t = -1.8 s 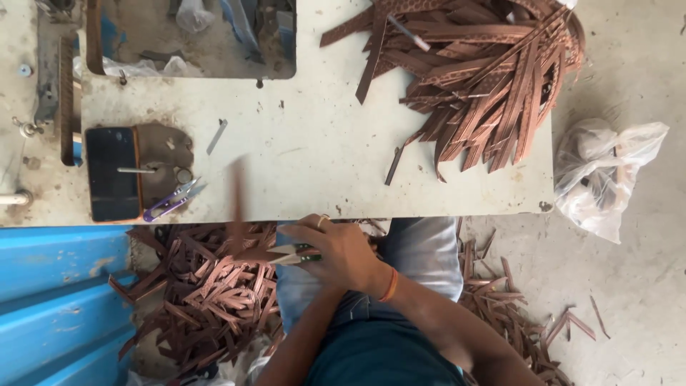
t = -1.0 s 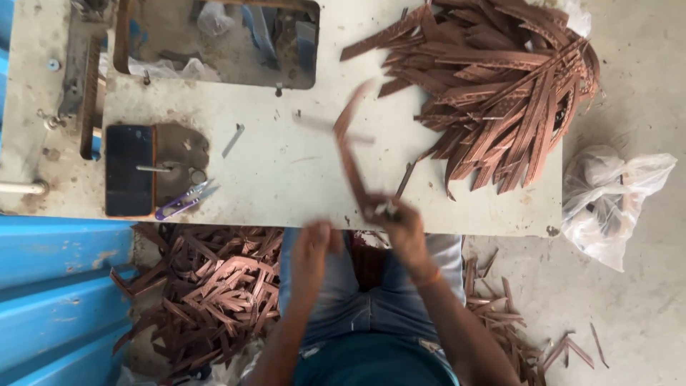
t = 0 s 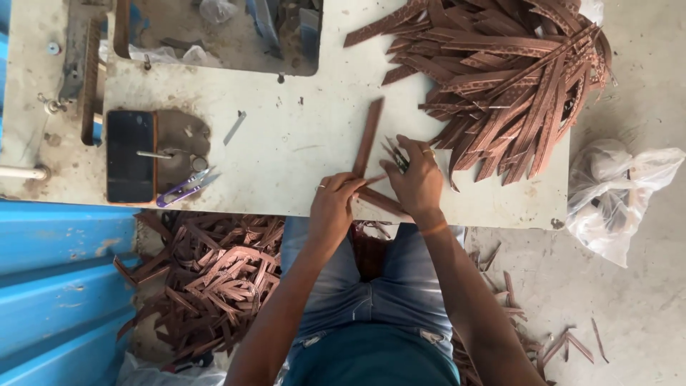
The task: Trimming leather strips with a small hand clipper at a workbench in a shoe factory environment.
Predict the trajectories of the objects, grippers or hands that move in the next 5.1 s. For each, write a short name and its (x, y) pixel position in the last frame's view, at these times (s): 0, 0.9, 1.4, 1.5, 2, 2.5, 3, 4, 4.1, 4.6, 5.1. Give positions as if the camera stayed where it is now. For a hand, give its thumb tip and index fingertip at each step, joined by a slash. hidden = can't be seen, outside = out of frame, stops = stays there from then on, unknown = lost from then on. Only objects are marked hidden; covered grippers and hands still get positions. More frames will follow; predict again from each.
small metal thread clipper: (398, 158) (402, 187) (400, 188) (402, 193) (386, 186) (383, 188) (385, 190) (400, 192) (395, 191) (401, 188) (380, 182)
left hand: (355, 194)/(362, 182) (366, 178)/(366, 177) stops
right hand: (384, 162)/(400, 139) (386, 190)/(395, 171) (383, 192)/(396, 175) (383, 191)/(394, 174) (387, 191)/(384, 180) (389, 192)/(385, 180) (390, 195)/(388, 181) (383, 188)/(390, 179) (380, 191)/(393, 178) (390, 191)/(397, 174) (394, 187)/(384, 178)

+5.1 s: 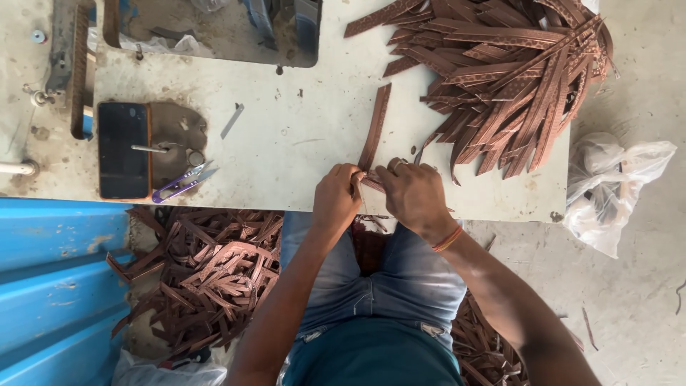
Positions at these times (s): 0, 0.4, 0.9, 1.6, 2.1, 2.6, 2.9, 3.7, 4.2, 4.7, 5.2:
small metal thread clipper: (377, 177) (380, 179) (393, 176) (372, 177) (394, 170) (392, 184) (382, 185) (422, 193) (458, 147) (565, 74) (414, 148)
brown V-shaped leather strap: (366, 163) (367, 163) (365, 164) (364, 164) (366, 167) (371, 171) (371, 170) (414, 170) hidden hidden hidden
brown V-shaped leather strap: hidden hidden hidden hidden hidden hidden hidden hidden hidden (510, 59) (363, 149)
left hand: (359, 175)/(357, 174) (358, 174)/(357, 176) (345, 173)/(348, 175) (349, 176)/(349, 176) (346, 176)/(347, 175) (343, 178)/(344, 180) (342, 179)/(345, 177) (303, 202)/(309, 206) (365, 234)/(364, 224) (374, 232)/(373, 224) (374, 245)/(373, 239)
right hand: (392, 182)/(382, 173) (384, 176)/(387, 182) (389, 184)/(394, 167) (375, 181)/(377, 174) (391, 174)/(393, 167) (390, 190)/(392, 179) (379, 190)/(383, 175) (407, 196)/(411, 187) (458, 143)/(452, 139) (543, 69)/(542, 72) (402, 150)/(407, 141)

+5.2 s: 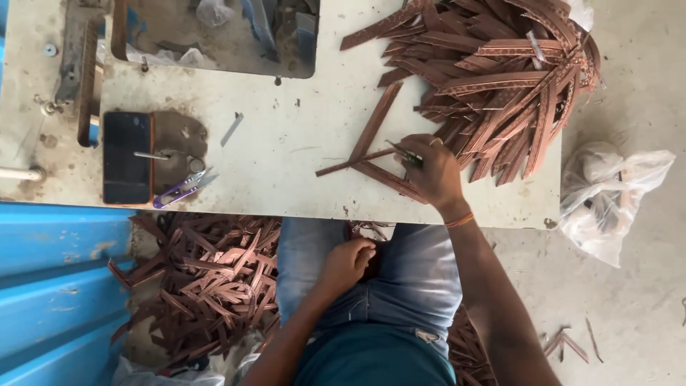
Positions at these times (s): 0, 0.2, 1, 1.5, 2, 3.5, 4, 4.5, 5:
small metal thread clipper: (407, 155) (402, 155) (402, 179) (395, 180) (385, 175) (411, 188) (403, 186) (386, 179) (389, 180)
brown V-shaped leather strap: (359, 157) (358, 159) (369, 160) (373, 163) (375, 162) (376, 164) stops
left hand: (371, 251)/(370, 245) (365, 197)/(362, 185) (360, 168)/(358, 169) (362, 171)/(367, 169) (366, 174)/(369, 170) (365, 173)/(368, 173) (359, 174)/(359, 174) (371, 177)/(369, 173) (369, 177)/(367, 173)
right hand: (397, 157)/(401, 148) (397, 157)/(404, 150) (382, 183)/(392, 163) (393, 185)/(396, 170) (392, 178)/(389, 170) (391, 190)/(402, 174) (391, 187)/(401, 173) (388, 182)/(388, 174) (390, 179)/(393, 174)

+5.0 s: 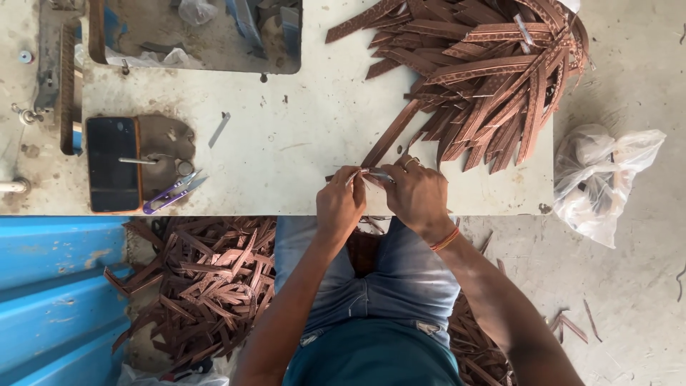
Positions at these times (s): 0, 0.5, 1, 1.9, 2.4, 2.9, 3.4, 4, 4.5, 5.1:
small metal thread clipper: (381, 177) (395, 183) (403, 178) (388, 177) (397, 180) (376, 184) (374, 182) (374, 182) (369, 182) (387, 184)
left hand: (360, 176)/(358, 171) (362, 172)/(360, 165) (366, 169)/(364, 172) (369, 171)/(365, 175) (360, 172)/(359, 177) (355, 176)/(353, 177) (355, 180)/(354, 181) (355, 180)/(353, 181) (354, 181)/(353, 183) (343, 177)/(344, 180)
right hand: (381, 177)/(384, 171) (385, 188)/(394, 173) (391, 184)/(405, 171) (393, 176)/(390, 178) (388, 182)/(389, 181) (375, 189)/(379, 178) (369, 185)/(373, 178) (373, 183)/(375, 177) (375, 183)/(373, 181) (380, 190)/(384, 173)

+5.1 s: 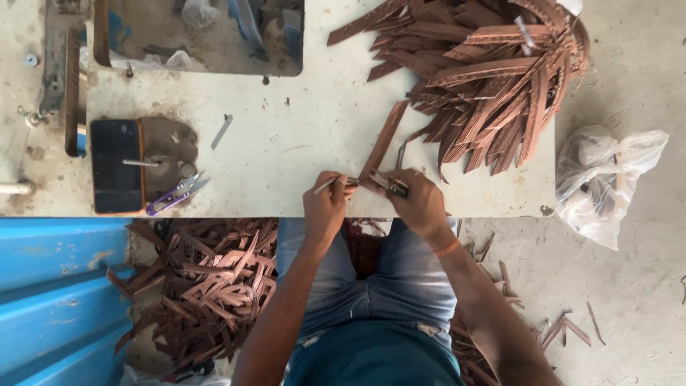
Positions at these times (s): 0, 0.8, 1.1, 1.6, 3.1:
small metal thread clipper: (390, 184) (393, 178) (410, 193) (345, 231) (386, 163)
brown V-shaped leather strap: (369, 174) (366, 173) (394, 175) (235, 282) hidden
left hand: (345, 177)/(347, 180) (344, 176)/(347, 178) (276, 170)/(287, 172) (376, 253)/(374, 247) (367, 157)/(358, 150)
right hand: (383, 190)/(386, 173) (381, 180)/(393, 165) (400, 198)/(408, 196) (342, 237)/(331, 211) (387, 161)/(383, 153)

